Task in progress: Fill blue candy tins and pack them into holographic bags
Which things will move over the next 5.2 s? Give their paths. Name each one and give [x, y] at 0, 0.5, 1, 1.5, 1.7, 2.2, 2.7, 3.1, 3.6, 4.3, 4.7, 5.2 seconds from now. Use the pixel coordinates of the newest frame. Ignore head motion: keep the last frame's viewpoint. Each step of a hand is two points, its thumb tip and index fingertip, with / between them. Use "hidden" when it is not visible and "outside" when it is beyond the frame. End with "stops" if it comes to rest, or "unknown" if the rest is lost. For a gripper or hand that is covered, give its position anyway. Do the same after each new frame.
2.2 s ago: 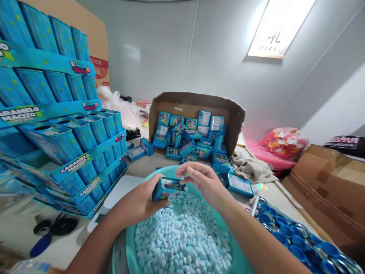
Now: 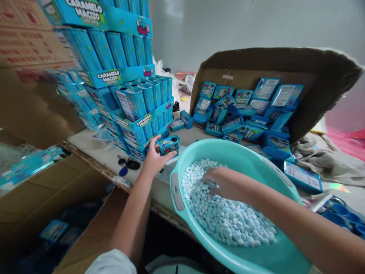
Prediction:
left hand: [175, 151]/[163, 138] [117, 161]/[94, 155] [218, 217]/[213, 204] [217, 217]/[220, 216] [216, 218]/[217, 219] [213, 215]/[214, 218] [214, 216]/[214, 216] [221, 226]/[213, 207] [213, 219]/[211, 218] [214, 215]/[219, 213] [226, 215]/[226, 207] [168, 153]/[166, 147]
right hand: [212, 195]/[203, 185] [200, 182]/[205, 180] [210, 176]/[208, 176] [204, 157]/[204, 158] [204, 156]/[205, 160] [182, 137]/[181, 140] [178, 140]/[171, 138] [194, 136]/[188, 135] [207, 141]/[209, 144] [207, 141]/[209, 142] stops

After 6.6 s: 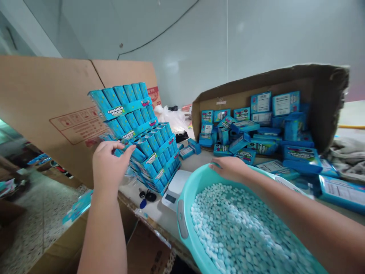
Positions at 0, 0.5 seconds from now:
left hand: [133, 146]/[125, 148] [124, 150]/[116, 154]

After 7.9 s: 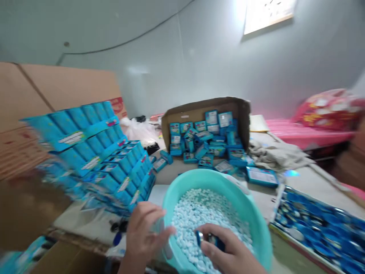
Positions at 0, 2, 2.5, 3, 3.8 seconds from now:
left hand: [161, 221]/[159, 216] [121, 177]/[109, 173] [115, 177]/[109, 174] [124, 180]/[123, 172] [109, 176]/[106, 171]

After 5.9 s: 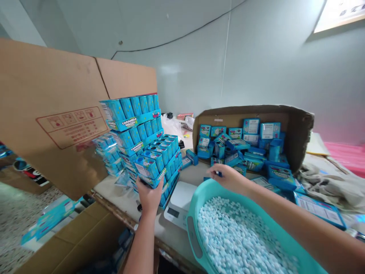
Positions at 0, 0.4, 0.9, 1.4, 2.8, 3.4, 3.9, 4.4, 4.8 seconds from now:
handful of round blue lids: [218, 174] [232, 188] [234, 239] [248, 234] [246, 237] [237, 231] [229, 236] [236, 243] [234, 243]
round blue lid: hidden hidden hidden [164, 158] [146, 151] hidden hidden hidden hidden
left hand: [161, 177]/[141, 172] [161, 183]/[131, 177] [226, 249]/[229, 232] [163, 160]/[166, 158] [151, 151]/[154, 150] [223, 212]/[231, 202] [219, 225]/[226, 225] [161, 139]/[159, 138] [159, 142]/[157, 144]
right hand: [212, 174]/[207, 177] [218, 189]/[214, 187] [221, 213]/[214, 215] [234, 208]/[228, 208] [228, 209]/[224, 214] [225, 220]/[216, 206] [218, 234]/[212, 206] [221, 231]/[212, 209] [220, 234]/[210, 212]

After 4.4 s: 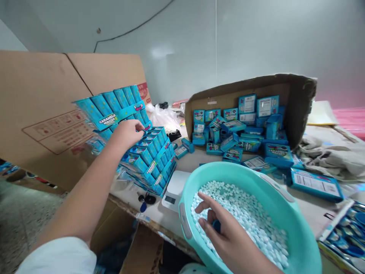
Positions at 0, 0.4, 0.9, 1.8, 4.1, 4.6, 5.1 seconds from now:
left hand: [144, 133]/[144, 132] [145, 135]/[145, 138] [146, 137]/[146, 140] [209, 230]/[228, 228] [147, 137]/[152, 136] [188, 181]/[197, 175] [216, 216]/[218, 218]
right hand: [202, 216]/[197, 195] [203, 218]/[195, 199] [205, 215]/[195, 204] [204, 235]/[199, 216] unknown

